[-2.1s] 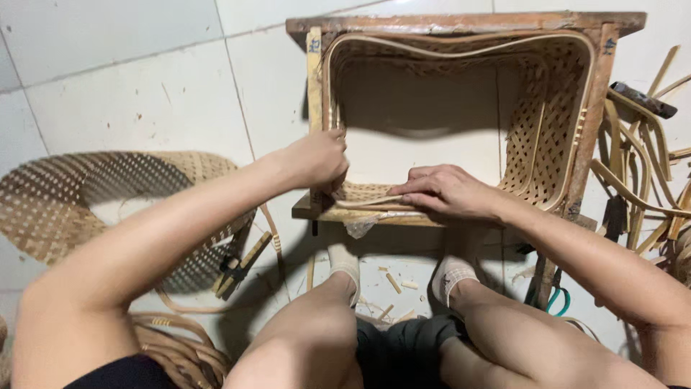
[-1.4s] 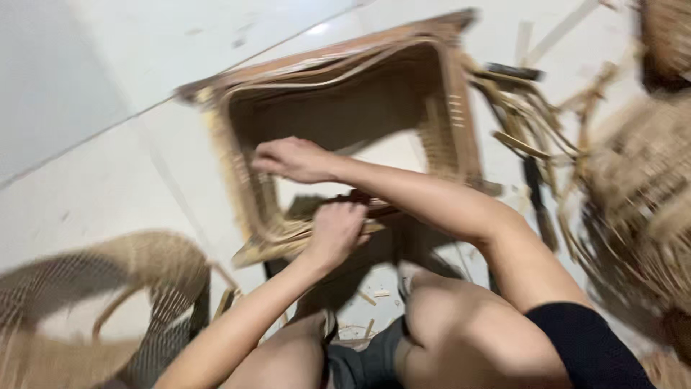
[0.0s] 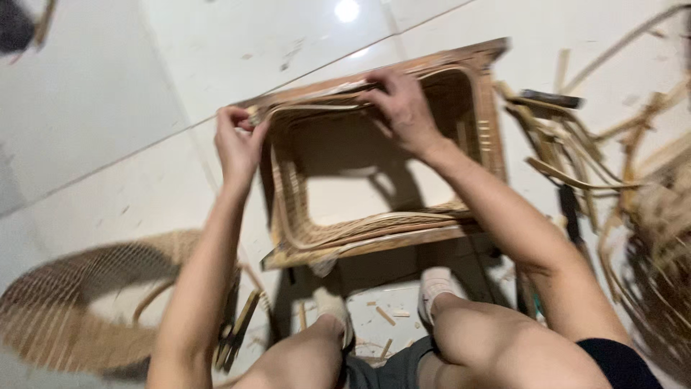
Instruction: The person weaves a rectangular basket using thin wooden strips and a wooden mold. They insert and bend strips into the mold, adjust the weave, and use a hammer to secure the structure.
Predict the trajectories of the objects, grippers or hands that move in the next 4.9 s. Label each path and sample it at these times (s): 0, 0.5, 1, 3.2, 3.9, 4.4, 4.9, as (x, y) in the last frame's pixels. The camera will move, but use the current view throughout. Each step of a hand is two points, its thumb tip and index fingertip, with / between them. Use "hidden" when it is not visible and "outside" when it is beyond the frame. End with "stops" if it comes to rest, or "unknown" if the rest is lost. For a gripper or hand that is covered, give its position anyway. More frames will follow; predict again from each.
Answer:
rectangular wooden mold: (378, 155) (373, 163) (318, 149) (318, 149) (318, 149) (318, 149) (319, 168)
rectangular woven basket: (378, 158) (373, 167) (318, 149) (318, 149) (318, 149) (318, 149) (319, 170)
thin pale rim hoop: (360, 105) (364, 109) (337, 83) (337, 83) (337, 83) (340, 100) (344, 116)
wide bent bamboo strip: hidden (578, 139) (585, 154) (377, 156) (371, 154) (381, 154) (361, 117)
left hand: (282, 125)/(261, 117) (391, 251)/(416, 216) (277, 213)/(322, 197) (425, 174)/(436, 172) (411, 167)/(409, 163) (411, 166)/(417, 164) (414, 158)/(412, 157)
right hand: (370, 112)/(368, 100) (593, 154)/(594, 147) (591, 195)/(591, 189) (313, 73)/(312, 64) (329, 109)/(316, 90) (330, 104)/(321, 93) (367, 92)/(358, 78)

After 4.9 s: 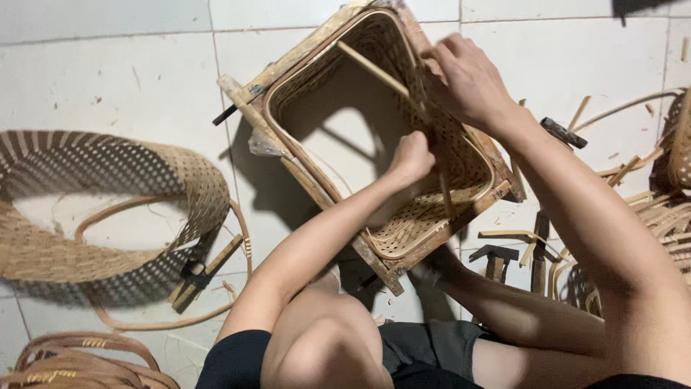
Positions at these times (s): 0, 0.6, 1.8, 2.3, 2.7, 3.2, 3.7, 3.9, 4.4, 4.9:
rectangular wooden mold: (376, 135) (379, 137) (359, 142) (333, 150) (327, 147) (338, 147) (370, 142) stops
rectangular woven basket: (376, 137) (381, 137) (358, 145) (332, 152) (325, 150) (337, 150) (370, 145) stops
thin pale rim hoop: (421, 92) (431, 104) (454, 126) stops
wide bent bamboo strip: (410, 97) (413, 119) stops
thin curved bamboo strip: hidden hidden (569, 149) (569, 149) (574, 144) (601, 151) (440, 182) (441, 205) (439, 202) (435, 193)
left hand: (431, 153)/(429, 152) (299, 62)/(315, 78) (370, 149)/(376, 146) (248, 89)/(259, 71) (241, 90)/(257, 70) (259, 86)/(266, 63) (430, 221)/(445, 190) (425, 205)/(435, 200) (425, 203)/(430, 200) (424, 200)/(426, 196)
right hand: (428, 76)/(426, 58) (312, 44)/(312, 69) (595, 161)/(593, 161) (545, 172)/(550, 176) (551, 125)/(554, 119) (609, 78)/(618, 72) unknown

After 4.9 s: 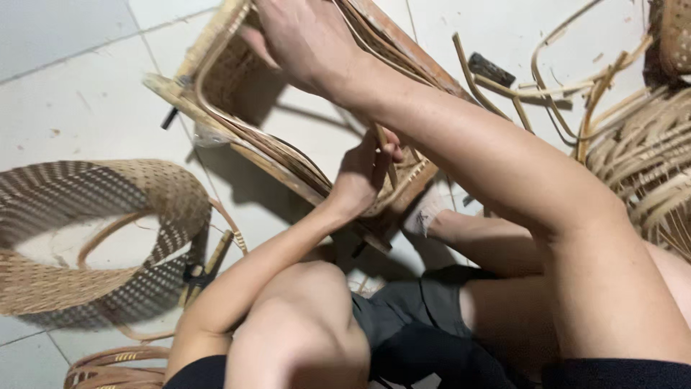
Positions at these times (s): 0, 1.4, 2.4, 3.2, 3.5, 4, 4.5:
rectangular wooden mold: (313, 99) (313, 99) (296, 57) (323, 69) (326, 67) (329, 67) (341, 64)
rectangular woven basket: (313, 103) (313, 103) (296, 57) (324, 69) (327, 67) (330, 67) (341, 64)
thin pale rim hoop: (380, 56) (380, 56) outside (356, 4) (359, 1) outside outside
thin curved bamboo strip: (378, 132) (334, 85) (339, 55) stops
hammer with wooden handle: (500, 210) (500, 210) (500, 210) (475, 214) (487, 170) (484, 141) (490, 88)
left hand: (388, 147)/(390, 142) (382, 121)/(367, 128) (301, 164)/(295, 117) (341, 173)/(333, 132) (349, 171)/(341, 130) (359, 170)/(350, 130) (364, 170)/(358, 128)
right hand: (250, 19)/outside (298, 51)/(286, 34) (420, 125)/(422, 105) (460, 223)/(473, 217) (466, 189)/(473, 188) (468, 165)/(477, 139) (481, 114)/(487, 91)

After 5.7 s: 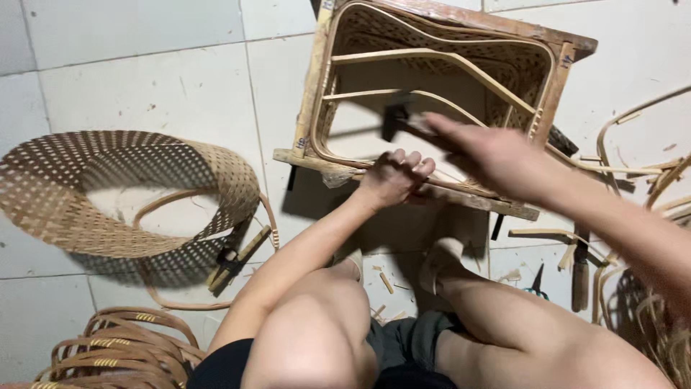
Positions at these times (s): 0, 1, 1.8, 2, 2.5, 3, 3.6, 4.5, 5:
rectangular wooden mold: (430, 108) (433, 101) (425, 107) (425, 107) (413, 111) (408, 119) stops
rectangular woven basket: (430, 108) (433, 103) (425, 107) (425, 107) (412, 114) (408, 119) stops
thin pale rim hoop: (441, 39) (465, 43) (438, 44) (440, 47) (431, 50) (432, 56) (431, 51) (438, 53) (441, 48)
hammer with wooden handle: (421, 128) (377, 6) (559, 183) (541, 191) (554, 184) stops
left hand: (417, 181)/(425, 162) (425, 204)/(427, 167) (419, 205)/(422, 167) (416, 206)/(420, 167) (421, 212)/(417, 173) (451, 70)/(431, 27) (455, 61)/(432, 28) (464, 68)/(443, 32) (469, 63)/(452, 28)
right hand: (448, 155)/(421, 109) (411, 41)/outside (536, 202)/(564, 188) (517, 208)/(545, 193) (566, 167)/(573, 159) (507, 125)/(515, 110) (510, 126)/(513, 112) (507, 130)/(511, 112) (495, 134)/(504, 113)

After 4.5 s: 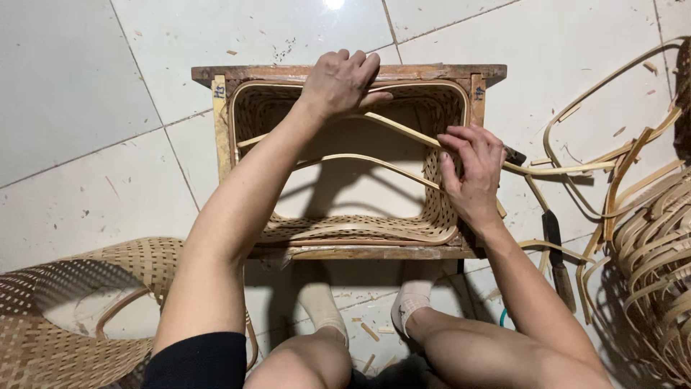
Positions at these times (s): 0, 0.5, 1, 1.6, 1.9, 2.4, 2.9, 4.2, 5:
rectangular wooden mold: (349, 162) (351, 158) (354, 156) (365, 149) (372, 145) (366, 150) (330, 160) (337, 167) (339, 165)
rectangular woven basket: (349, 162) (351, 160) (354, 158) (366, 151) (373, 147) (363, 153) (329, 162) (336, 170) (339, 167)
thin pale rim hoop: (362, 89) (363, 84) (363, 87) (360, 89) (365, 86) (321, 87) (336, 99) (336, 108) (377, 102)
thin curved bamboo strip: (351, 156) (351, 156) (351, 156) (359, 149) (359, 148) (471, 148) hidden hidden hidden
left hand: (390, 99)/(362, 68) (393, 94)/(368, 62) (396, 91)/(369, 55) (381, 250)/(370, 220) (379, 251)/(369, 223) (375, 250)/(371, 217) (380, 264)/(374, 224) (391, 267)/(381, 239) (371, 111)/(373, 98)
right hand: (444, 155)/(443, 138) (432, 164)/(434, 144) (374, 246)/(352, 212) (266, 188)/(271, 168) (249, 189)/(277, 179) (339, 135)/(340, 126) (478, 204)/(480, 202) (438, 105)/(431, 104) (413, 102)/(409, 113)

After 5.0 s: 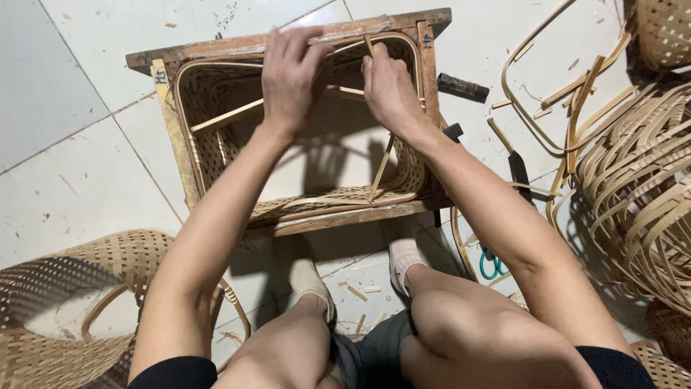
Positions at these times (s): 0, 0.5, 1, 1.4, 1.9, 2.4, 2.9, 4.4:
rectangular wooden mold: (300, 128) (300, 128) (300, 128) (300, 128) (300, 128) (294, 132) (289, 137) (311, 125)
thin pale rim hoop: (329, 54) (291, 66) (308, 53) (307, 52) (290, 66) (288, 64) (282, 70) (307, 60)
narrow bowed bamboo strip: (392, 137) (391, 137) (393, 137) (391, 133) (374, 133) (378, 125) stops
flat bamboo strip: (501, 136) (501, 136) (501, 136) (501, 136) (501, 136) (501, 136) (501, 143) (389, 144)
left hand: (325, 65)/(325, 51) (322, 88)/(321, 81) (318, 49)/(329, 42) (322, 43)/(330, 42) (328, 166)/(314, 129) (317, 236)/(307, 195) (323, 236)/(307, 200) (301, 61)/(298, 37)
right hand: (367, 51)/(366, 64) (367, 54)/(366, 69) (367, 56)/(370, 67) (360, 56)/(365, 62) (357, 92)/(359, 58) (336, 234)/(326, 198) (494, 129)/(502, 126) (347, 53)/(349, 64)

